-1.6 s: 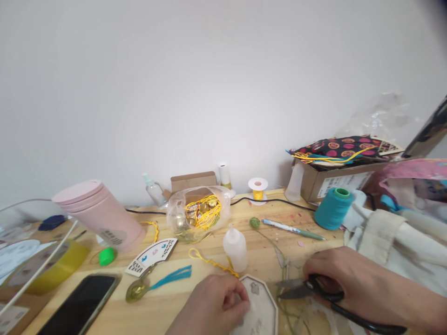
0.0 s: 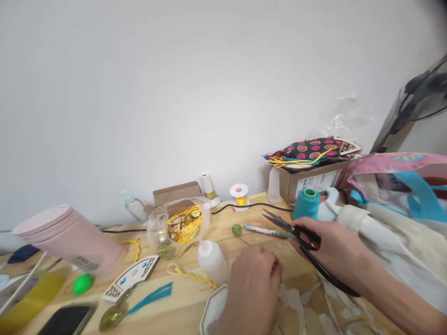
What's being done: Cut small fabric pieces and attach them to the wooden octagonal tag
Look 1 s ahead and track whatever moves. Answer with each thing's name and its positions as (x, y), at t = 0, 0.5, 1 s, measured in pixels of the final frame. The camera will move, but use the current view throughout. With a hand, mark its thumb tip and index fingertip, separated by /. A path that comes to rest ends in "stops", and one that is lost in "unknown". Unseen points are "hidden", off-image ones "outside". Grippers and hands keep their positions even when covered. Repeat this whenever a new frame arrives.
left hand: (273, 261)/(279, 269) (277, 242)/(276, 247) (262, 288)/(264, 294)

